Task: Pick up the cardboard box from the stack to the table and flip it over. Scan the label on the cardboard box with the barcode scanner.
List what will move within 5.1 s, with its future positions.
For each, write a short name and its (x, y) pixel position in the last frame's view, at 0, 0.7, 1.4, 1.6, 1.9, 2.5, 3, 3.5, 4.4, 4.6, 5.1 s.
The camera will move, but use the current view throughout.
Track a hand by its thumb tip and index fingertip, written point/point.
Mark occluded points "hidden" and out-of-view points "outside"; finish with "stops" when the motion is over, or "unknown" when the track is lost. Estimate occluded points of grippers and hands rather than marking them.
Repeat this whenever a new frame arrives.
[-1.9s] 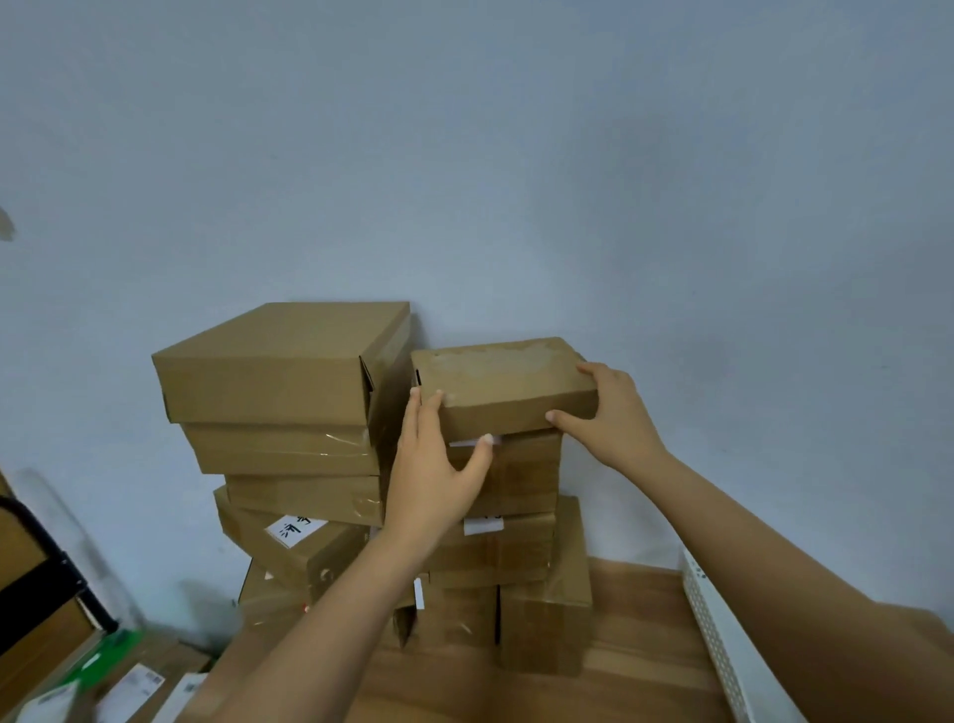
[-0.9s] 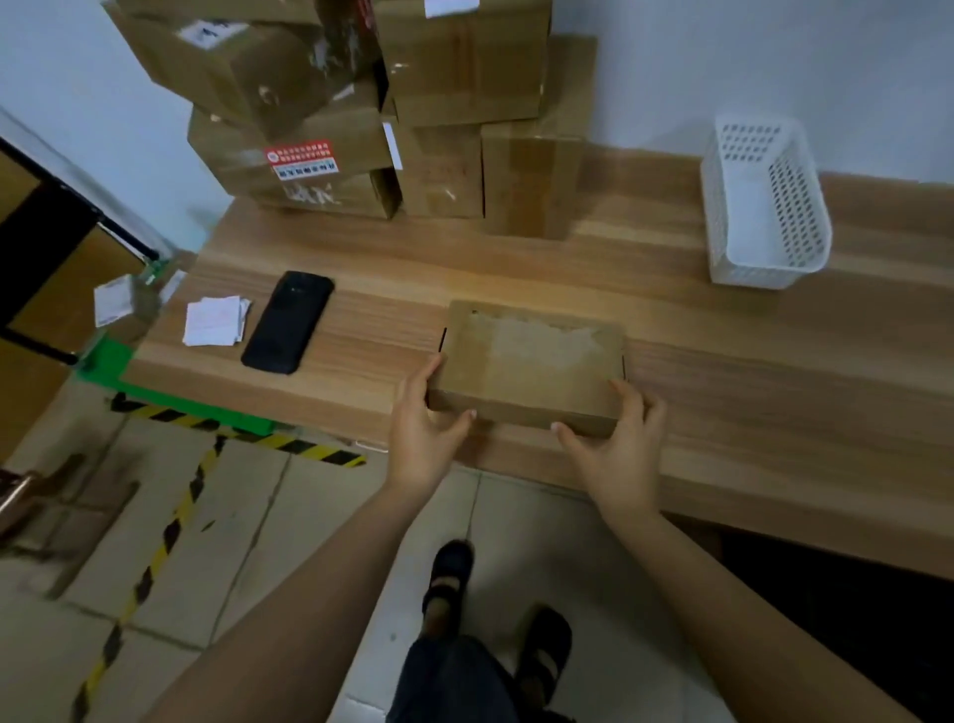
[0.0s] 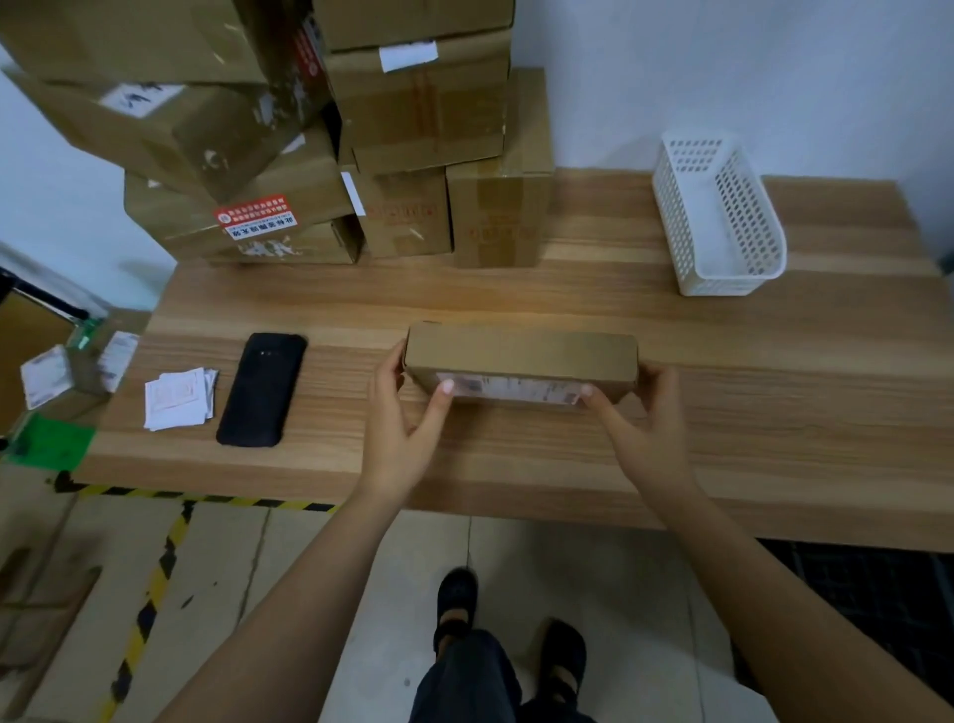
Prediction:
black handheld barcode scanner: (262, 389) (262, 389) (262, 389) (262, 389) (262, 389) (262, 389) (262, 389) (256, 382) (518, 324) (593, 306) (604, 274)
left hand: (448, 380)/(408, 338) (464, 384)/(422, 327) (460, 352)/(441, 313) (463, 397)/(438, 350) (482, 445)/(446, 381) (470, 459)/(432, 413) (265, 440)/(230, 400) (184, 420)/(169, 381) (404, 338)/(406, 286) (467, 344)/(462, 291) (496, 356)/(482, 304)
right hand: (584, 392)/(621, 363) (555, 372)/(594, 333) (539, 414)/(561, 387) (538, 416)/(561, 378) (512, 474)/(578, 396) (542, 449)/(558, 382) (306, 411)/(316, 360) (208, 384)/(300, 350) (485, 368)/(541, 276) (585, 350)/(596, 261) (618, 285)/(570, 249)

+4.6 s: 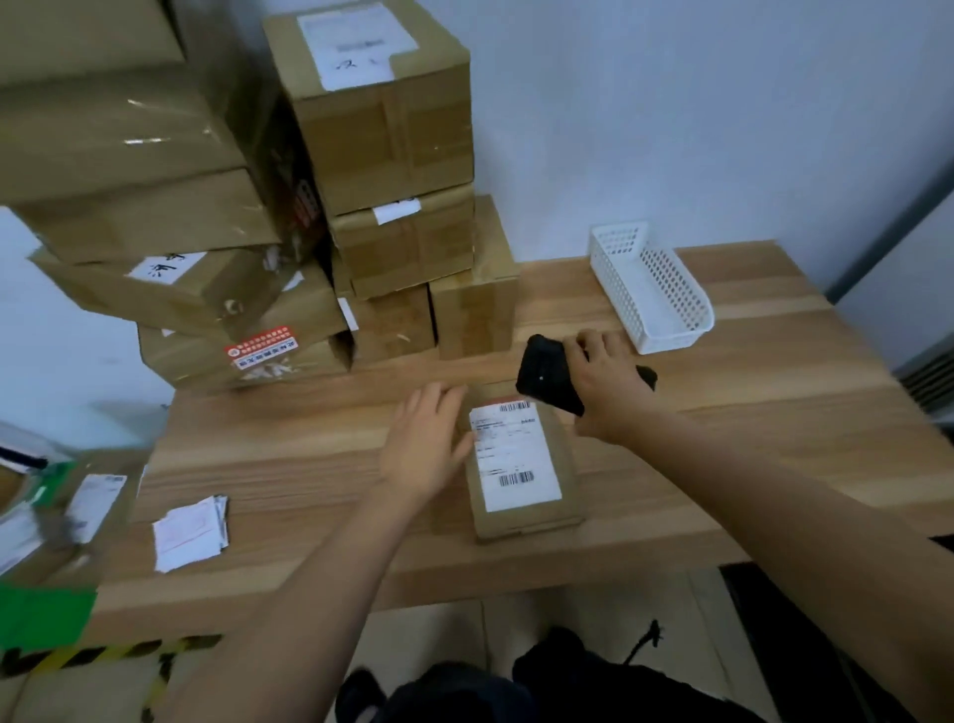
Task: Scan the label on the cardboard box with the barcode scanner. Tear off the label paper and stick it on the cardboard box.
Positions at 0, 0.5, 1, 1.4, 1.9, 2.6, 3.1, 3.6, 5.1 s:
black handheld barcode scanner: (574, 379) (579, 352) (574, 334) (535, 362) (353, 447) (292, 464) (300, 472) stops
small white label with red print: hidden hidden hidden hidden hidden hidden hidden (248, 452) (525, 420)
folded white label paper strip: (189, 534) (189, 534) (189, 534) (189, 534) (189, 534) (189, 534) (191, 529) (252, 452) (515, 428)
left hand: (475, 430)/(461, 384) (503, 435)/(482, 392) (503, 425)/(481, 384) (470, 430)/(446, 392) (277, 516)/(251, 482) (192, 552)/(170, 516) (190, 543)/(166, 514) (223, 453)/(214, 435) (510, 395)/(520, 392)
right hand: (576, 417)/(569, 342) (591, 359)/(547, 337) (567, 342)/(533, 332) (547, 397)/(516, 335) (323, 477)/(367, 423) (247, 488)/(275, 443) (195, 508)/(200, 508) (272, 440)/(275, 439) (523, 390)/(513, 387)

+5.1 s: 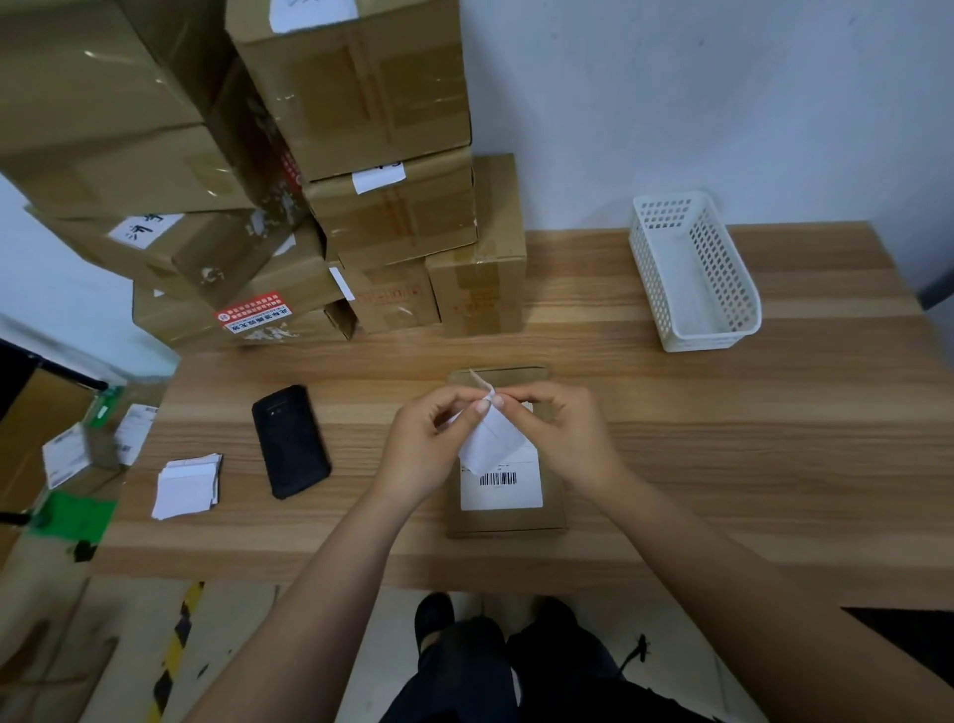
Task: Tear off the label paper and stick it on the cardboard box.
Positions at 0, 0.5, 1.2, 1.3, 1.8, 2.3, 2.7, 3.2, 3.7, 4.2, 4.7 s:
flat cardboard box: (505, 470) (505, 470) (505, 470) (505, 470) (505, 470) (505, 470) (505, 470) (505, 470) (505, 470) (505, 470) (507, 446)
small white label with red print: (496, 432) (407, 392) (247, 433) (246, 430) (265, 431) (406, 455) (521, 492) (527, 506) (527, 508) (532, 508) outside
folded white label paper strip: (489, 435) (367, 433) (186, 499) (180, 500) (179, 508) stops
left hand: (483, 402)/(495, 400) (331, 426)/(341, 425) (133, 488)/(131, 485) (131, 481)/(128, 478) (250, 437)/(262, 431) (381, 457)/(390, 450) (494, 486)/(496, 482) (500, 495)/(493, 475) (505, 499)/(488, 474) (518, 524)/(506, 490) (509, 532)/(446, 463)
right hand: (498, 398)/(489, 392) (433, 383)/(430, 397) (263, 417)/(268, 429) (262, 418)/(266, 432) (274, 455)/(273, 451) (432, 449)/(438, 441) (552, 477)/(555, 486) (557, 496)/(561, 507) (552, 498)/(574, 499) (547, 514)/(545, 488) (525, 532)/(554, 471)

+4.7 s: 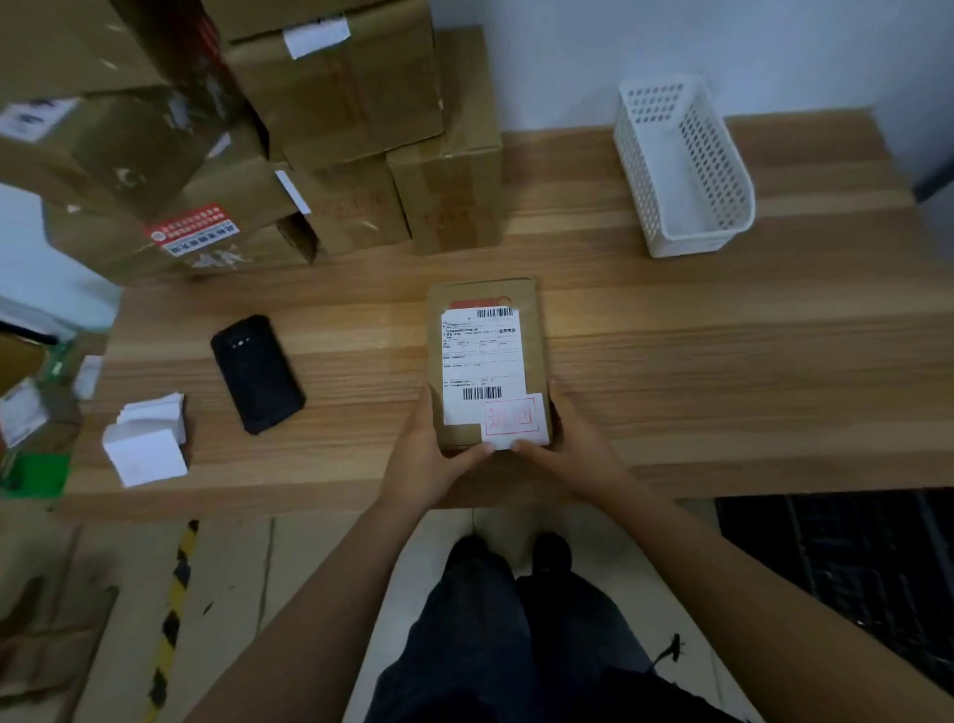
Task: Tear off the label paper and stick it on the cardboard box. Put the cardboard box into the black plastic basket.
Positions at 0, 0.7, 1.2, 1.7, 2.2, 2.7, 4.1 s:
flat cardboard box: (489, 362) (891, 416) outside outside outside outside (899, 540)
left hand: (496, 446)/(426, 384) (795, 539)/(772, 378) outside outside outside outside (895, 547)/(851, 506)
right hand: (512, 445)/(539, 385) (820, 557)/(953, 514) outside outside outside outside (945, 581)/(943, 579)

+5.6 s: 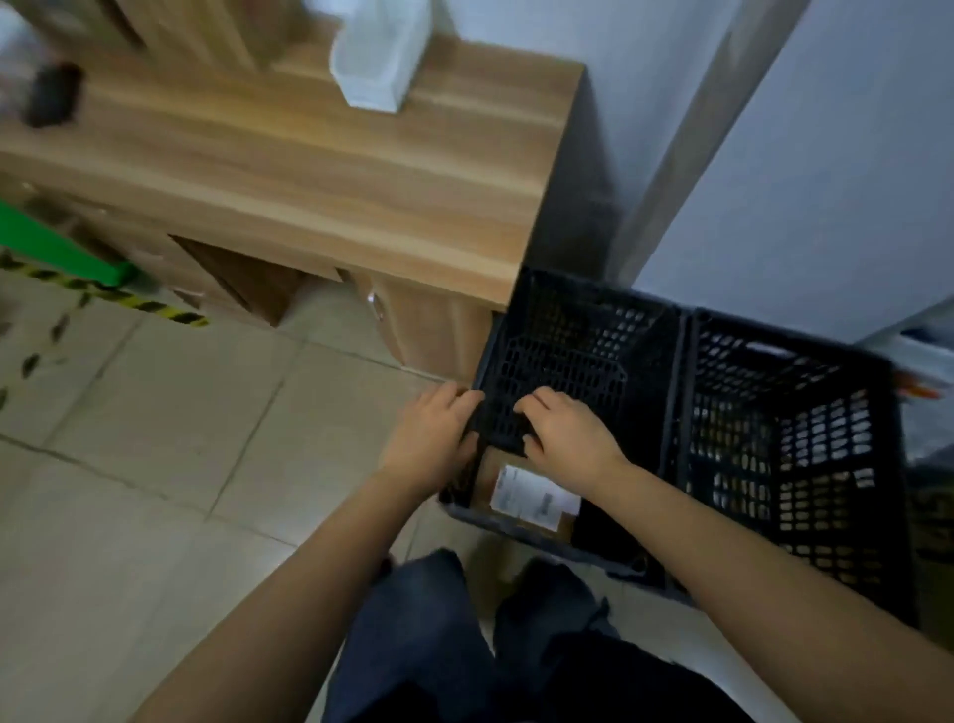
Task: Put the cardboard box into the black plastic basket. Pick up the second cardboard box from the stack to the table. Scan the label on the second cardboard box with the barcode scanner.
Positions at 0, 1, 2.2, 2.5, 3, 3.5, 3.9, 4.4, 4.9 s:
taller cardboard box with handwritten label: hidden outside outside outside outside (140, 63) (155, 85) (176, 102) (176, 102)
left hand: (472, 436)/(476, 396) outside outside outside outside (103, 124)/(70, 72) (102, 131)/(77, 77) outside outside
right hand: (525, 430)/(513, 401) outside outside outside outside (143, 134)/(176, 110) (147, 142)/(181, 115) outside (1, 73)/(25, 61)

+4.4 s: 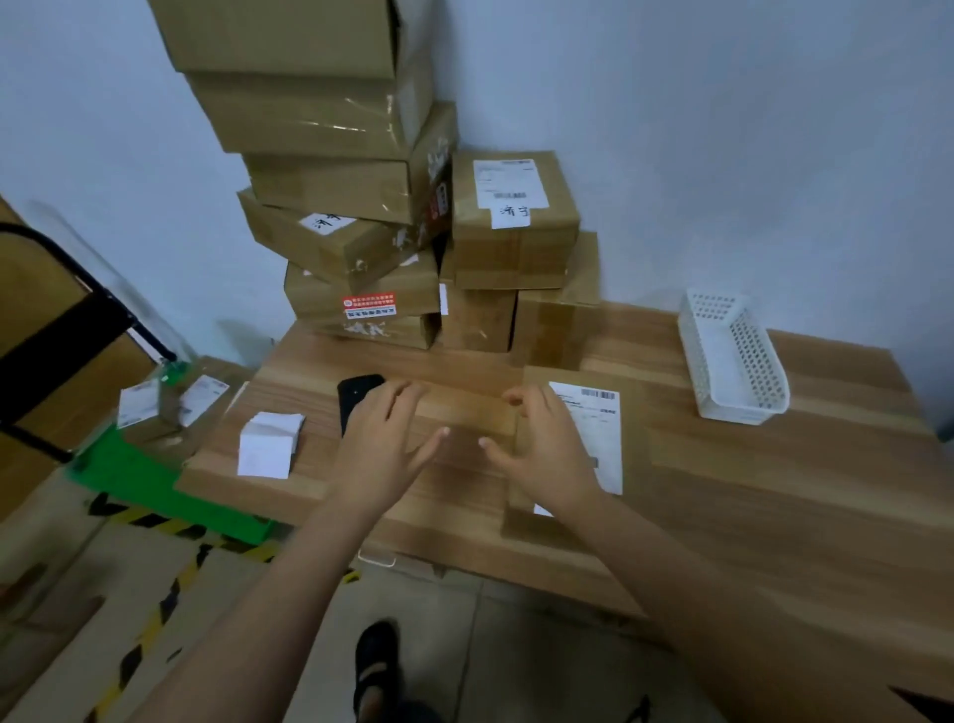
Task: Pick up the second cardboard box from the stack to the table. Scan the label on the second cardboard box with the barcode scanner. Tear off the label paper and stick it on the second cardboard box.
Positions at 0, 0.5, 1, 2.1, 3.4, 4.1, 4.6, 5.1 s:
black handheld barcode scanner: (358, 397) (358, 413) (371, 415) (639, 353) (671, 339) (492, 372) (368, 410) (355, 408)
left hand: (446, 426)/(424, 392) (292, 415)/(283, 407) (300, 417)/(291, 403) (563, 383)/(556, 344) (551, 436)/(540, 395) (439, 422)/(424, 386) (273, 428)/(269, 413) (263, 452)/(255, 439)
right hand: (481, 437)/(500, 398) (343, 418)/(361, 397) (336, 421)/(388, 405) (650, 390)/(651, 329) (678, 350)/(646, 330) (487, 412)/(505, 348) (354, 437)/(389, 399) (287, 441)/(301, 412)

